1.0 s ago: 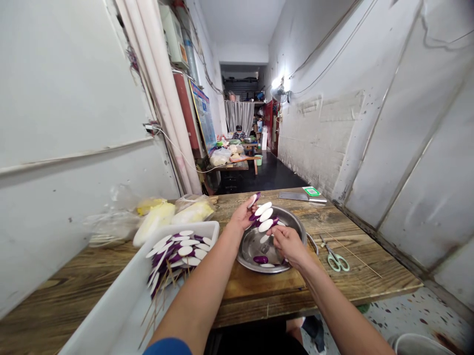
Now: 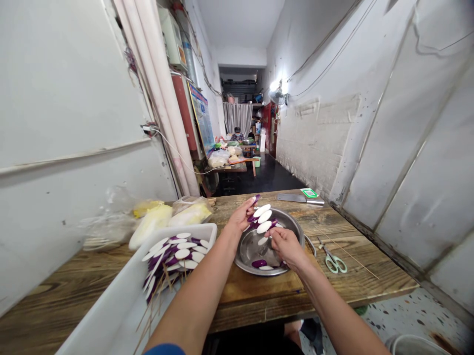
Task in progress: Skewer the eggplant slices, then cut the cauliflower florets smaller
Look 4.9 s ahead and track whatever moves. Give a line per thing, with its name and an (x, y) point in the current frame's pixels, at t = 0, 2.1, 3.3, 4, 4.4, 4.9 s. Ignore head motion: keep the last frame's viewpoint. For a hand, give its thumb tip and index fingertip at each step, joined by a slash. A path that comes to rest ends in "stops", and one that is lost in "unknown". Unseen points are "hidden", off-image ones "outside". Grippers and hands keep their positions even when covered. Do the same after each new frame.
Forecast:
full skewer of eggplant slices: (262, 219) (263, 219) (266, 219) (270, 212) (234, 204) (168, 239)
right hand: (268, 230)/(266, 236) (269, 232)/(266, 237) (269, 231)/(268, 237) (274, 225)/(270, 231) (277, 224)/(269, 231) (270, 227)/(267, 235)

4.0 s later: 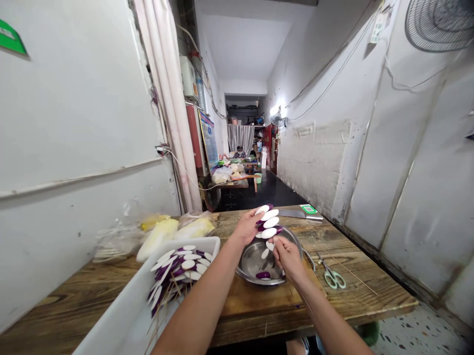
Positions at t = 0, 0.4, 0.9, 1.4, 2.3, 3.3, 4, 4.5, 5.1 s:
full skewer of eggplant slices: (269, 224) (237, 216) (176, 249) (189, 262) stops
thin bamboo skewer: (360, 280) (360, 280) (360, 280) (360, 280) hidden (283, 248) (281, 252) stops
left hand: (265, 208)/(267, 206) (234, 206)/(234, 203) (179, 240)/(177, 236) (171, 237)/(164, 242) (277, 257)/(274, 253) (263, 218)/(264, 218) (263, 220)/(264, 216) (261, 215)/(264, 215) (263, 216)/(265, 215)
right hand: (273, 236)/(269, 242) (275, 235)/(269, 242) (269, 237)/(266, 246) (309, 227)/(300, 230) (351, 271)/(348, 271) (277, 238)/(280, 243) (273, 237)/(268, 236) stops

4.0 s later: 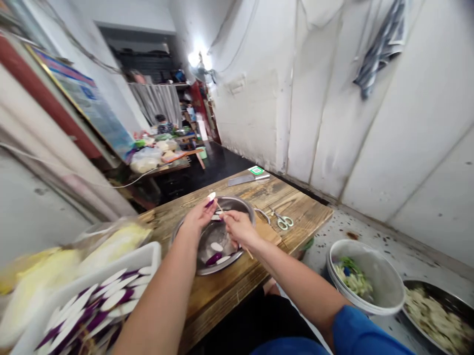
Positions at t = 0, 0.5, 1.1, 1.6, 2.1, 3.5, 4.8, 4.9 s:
purple and white eggplant slice: (210, 199) (212, 197) (214, 195) (214, 196) (213, 195) (213, 195) (221, 197) (224, 198)
left hand: (213, 199)/(214, 195) (209, 196)/(212, 195) (211, 195)/(213, 193) (211, 195)/(213, 194) (211, 196)/(213, 194) (211, 195)/(213, 193) (218, 198)/(221, 196) (221, 199)/(225, 198)

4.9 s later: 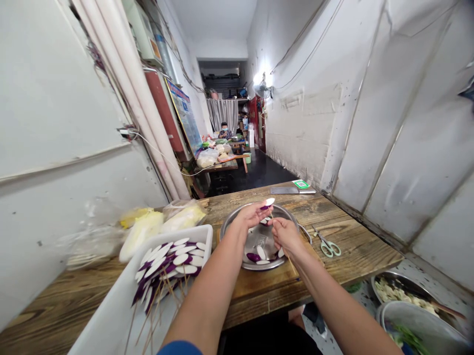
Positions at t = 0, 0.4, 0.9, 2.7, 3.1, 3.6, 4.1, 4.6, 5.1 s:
thin bamboo skewer: (280, 240) (278, 232) (279, 228) (276, 219) (276, 219) (277, 219) (277, 219) (273, 221) (273, 223)
purple and white eggplant slice: (268, 203) (270, 203) (275, 211) (278, 210) (278, 210) (278, 210) (277, 211) (272, 212) (270, 214)
purple and white eggplant slice: hidden hidden hidden hidden hidden (267, 223) (268, 208) (258, 194) (255, 194)

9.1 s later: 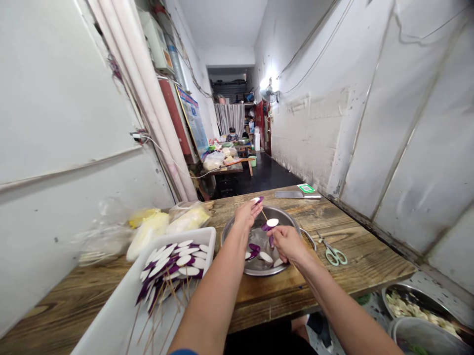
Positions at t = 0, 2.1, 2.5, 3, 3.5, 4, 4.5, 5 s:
thin bamboo skewer: (273, 232) (284, 222) (281, 222) (273, 228) (270, 229) (269, 230) stops
purple and white eggplant slice: (272, 224) (286, 216) (284, 216) (272, 221) (269, 222) (268, 223) stops
purple and white eggplant slice: (257, 200) (279, 209) (276, 209) (263, 217) (260, 219) (259, 220) (258, 222) (257, 224)
purple and white eggplant slice: hidden hidden (263, 213) (255, 204) (249, 201) stops
left hand: (257, 201)/(256, 200) (272, 218)/(274, 222) (266, 211)/(265, 215) (255, 203)/(251, 201) (251, 197)/(251, 198) (247, 198)/(249, 198) (244, 198)/(245, 201) (243, 199)/(244, 202)
right hand: (271, 232)/(267, 234) (280, 221)/(278, 223) (279, 224)/(276, 226) (272, 229)/(268, 234) (271, 231)/(267, 236) (271, 233)/(267, 238) stops

